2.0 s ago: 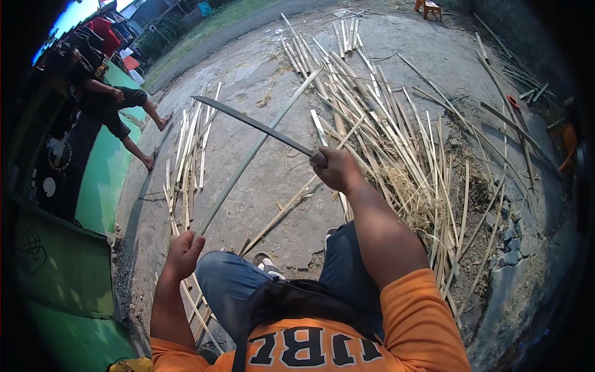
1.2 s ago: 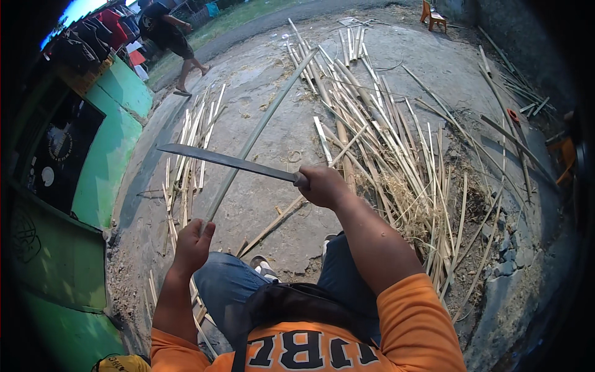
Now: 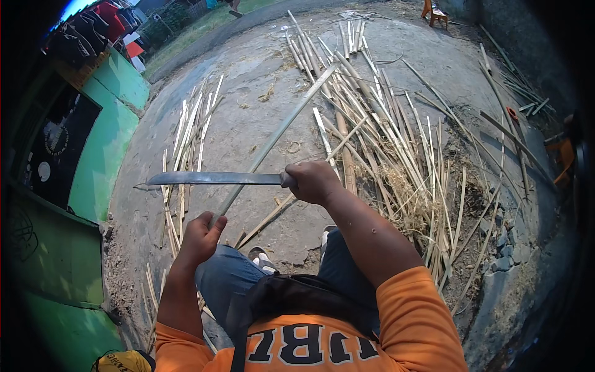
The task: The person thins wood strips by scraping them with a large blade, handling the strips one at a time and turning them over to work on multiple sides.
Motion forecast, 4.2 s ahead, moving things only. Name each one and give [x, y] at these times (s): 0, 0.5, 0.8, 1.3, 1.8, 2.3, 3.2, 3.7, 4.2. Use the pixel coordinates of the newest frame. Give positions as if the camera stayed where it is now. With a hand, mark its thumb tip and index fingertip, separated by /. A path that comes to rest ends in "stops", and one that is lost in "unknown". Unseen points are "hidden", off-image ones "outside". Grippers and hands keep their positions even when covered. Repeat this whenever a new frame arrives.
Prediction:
long steel machete: [227, 179] [218, 171] [220, 173] [217, 172] [221, 183] [229, 164] [213, 187] [240, 147] [242, 138]
long green-backed bamboo strip: [260, 157] [263, 145] [264, 148] [258, 147] [255, 154] [258, 157] [256, 159] [250, 165] [244, 170]
left hand: [226, 216]/[216, 228] [233, 210]/[226, 224] [232, 211]/[225, 224] [226, 216]/[221, 230] [226, 224]/[220, 236] [233, 216]/[224, 230] [228, 224]/[222, 238] [224, 230]/[217, 243] [215, 240]/[205, 253]
right hand: [290, 177]/[296, 176] [286, 173]/[293, 173] [288, 170]/[293, 172] [287, 173]/[296, 173] [283, 178]/[291, 178] [290, 170]/[297, 170] [284, 175]/[292, 174] [296, 162]/[305, 164] [298, 157]/[305, 161]

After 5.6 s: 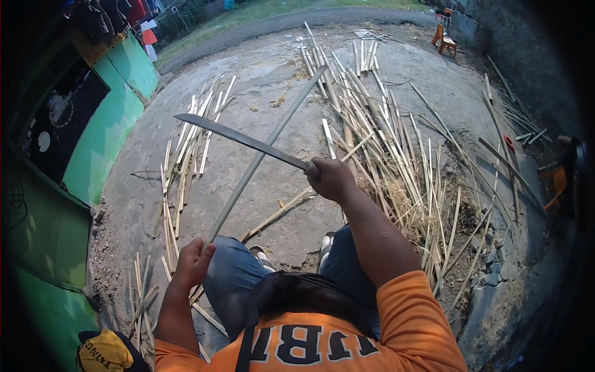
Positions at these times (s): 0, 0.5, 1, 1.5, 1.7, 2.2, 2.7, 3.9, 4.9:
long steel machete: [251, 142] [244, 144] [248, 132] [247, 140] [222, 189] [228, 186] [237, 158] [218, 189] [209, 204]
long green-backed bamboo strip: [253, 167] [245, 178] [241, 184] [238, 185] [250, 175] [250, 169] [249, 174] [245, 178] [237, 177]
left hand: [215, 244]/[210, 251] [212, 250]/[211, 257] [211, 264]/[207, 269] [217, 265]/[211, 267] [224, 258]/[217, 259] stops
right hand: [309, 166]/[314, 169] [302, 168]/[307, 168] [297, 167]/[303, 164] [293, 170]/[301, 167] [282, 187]/[291, 184] [289, 183]/[299, 181] [298, 173]/[303, 172] [282, 178]/[292, 179] [271, 184]/[280, 185]

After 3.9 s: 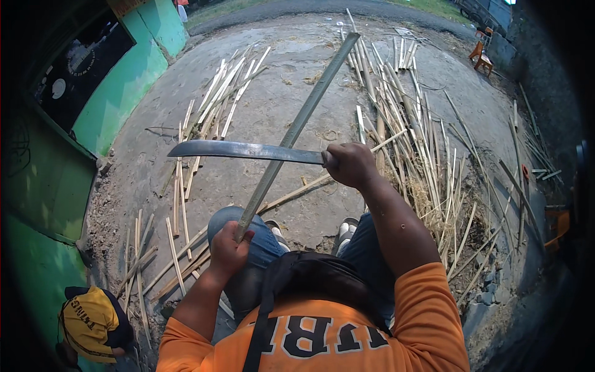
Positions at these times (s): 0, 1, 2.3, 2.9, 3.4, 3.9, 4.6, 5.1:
long steel machete: [254, 152] [241, 166] [243, 187] [258, 149] [262, 171] [265, 170] [306, 98] [296, 107]
long green-backed bamboo strip: [285, 145] [276, 142] [288, 145] [291, 147] [283, 142] [296, 153] [296, 156] [291, 150]
right hand: [326, 152]/[336, 156] [313, 157]/[323, 159] [310, 169]/[318, 168] [329, 150]/[338, 153] [329, 157]/[337, 158] [334, 162]/[341, 163] [355, 133]/[360, 137] [357, 133]/[362, 139]

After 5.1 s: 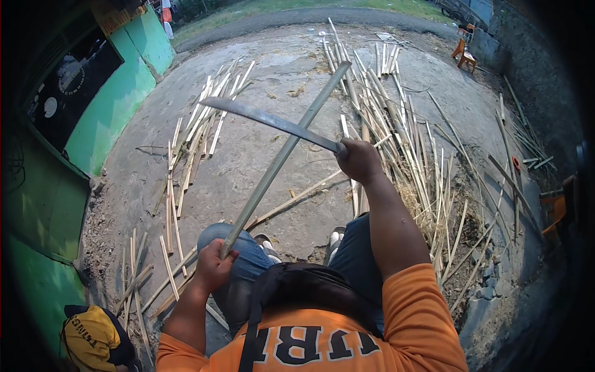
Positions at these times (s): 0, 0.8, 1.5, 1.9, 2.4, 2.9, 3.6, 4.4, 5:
long steel machete: [277, 123] [274, 122] [249, 157] [245, 160] [243, 162] [274, 123] [242, 174] [366, 67] [287, 106]
long green-backed bamboo strip: [275, 166] [244, 164] [250, 162] [257, 158] [266, 159] [258, 162] [261, 164] [229, 149] [245, 172]
left hand: [237, 250]/[230, 248] [210, 234]/[196, 228] [211, 228]/[199, 224] [220, 225]/[207, 217] [231, 223]/[217, 219] [224, 229]/[211, 225] [228, 235]/[215, 232] [214, 238]/[210, 241] [223, 245]/[226, 251]
right hand: [338, 144]/[344, 149] [330, 151]/[336, 153] [313, 170]/[318, 171] [313, 165]/[318, 167] [309, 164]/[317, 165] [324, 150]/[329, 155] [307, 173]/[316, 174] [363, 135]/[367, 140] [326, 158]/[338, 156]

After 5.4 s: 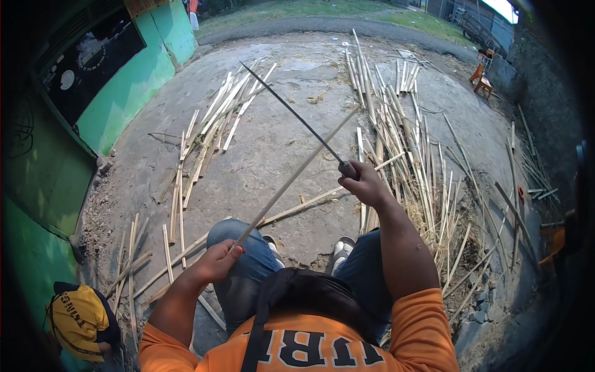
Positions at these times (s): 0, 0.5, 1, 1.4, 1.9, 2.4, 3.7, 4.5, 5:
long steel machete: [298, 118] [276, 135] [249, 193] [244, 199] [249, 182] [252, 174] [256, 178] [255, 172] [275, 156]
long green-backed bamboo strip: [285, 187] [284, 174] [280, 173] [281, 169] [283, 174] [282, 170] [284, 184] [282, 175] [285, 178]
left hand: [243, 246]/[244, 251] [242, 232]/[248, 242] [242, 234]/[245, 243] [243, 233]/[246, 244] [247, 237]/[244, 243] [245, 234]/[245, 239] [250, 236]/[245, 242] stops
right hand: [343, 177]/[345, 174] [337, 177]/[335, 182] [310, 205]/[319, 199] [302, 208]/[314, 200] [303, 200]/[316, 193] [305, 196]/[319, 187] [310, 198]/[324, 191] [314, 188]/[328, 185] [323, 179]/[335, 178]

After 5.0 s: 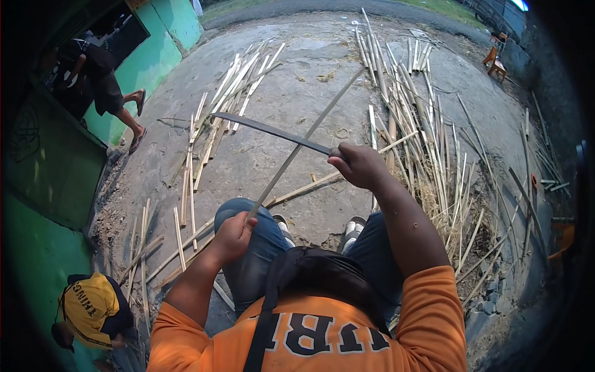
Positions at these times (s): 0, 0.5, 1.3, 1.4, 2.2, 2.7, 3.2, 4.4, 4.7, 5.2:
long steel machete: [281, 133] [299, 120] [257, 161] [259, 161] [284, 141] [274, 146] [274, 137] [277, 130] [297, 115] [276, 131]
right hand: [331, 155]/[344, 155] [338, 152]/[350, 152] [314, 177]/[329, 171] [317, 174]/[332, 169] [329, 165]/[346, 161] [327, 164]/[343, 161] [322, 165]/[339, 160] [330, 157]/[345, 155] [336, 151]/[350, 151] [325, 162]/[340, 158]

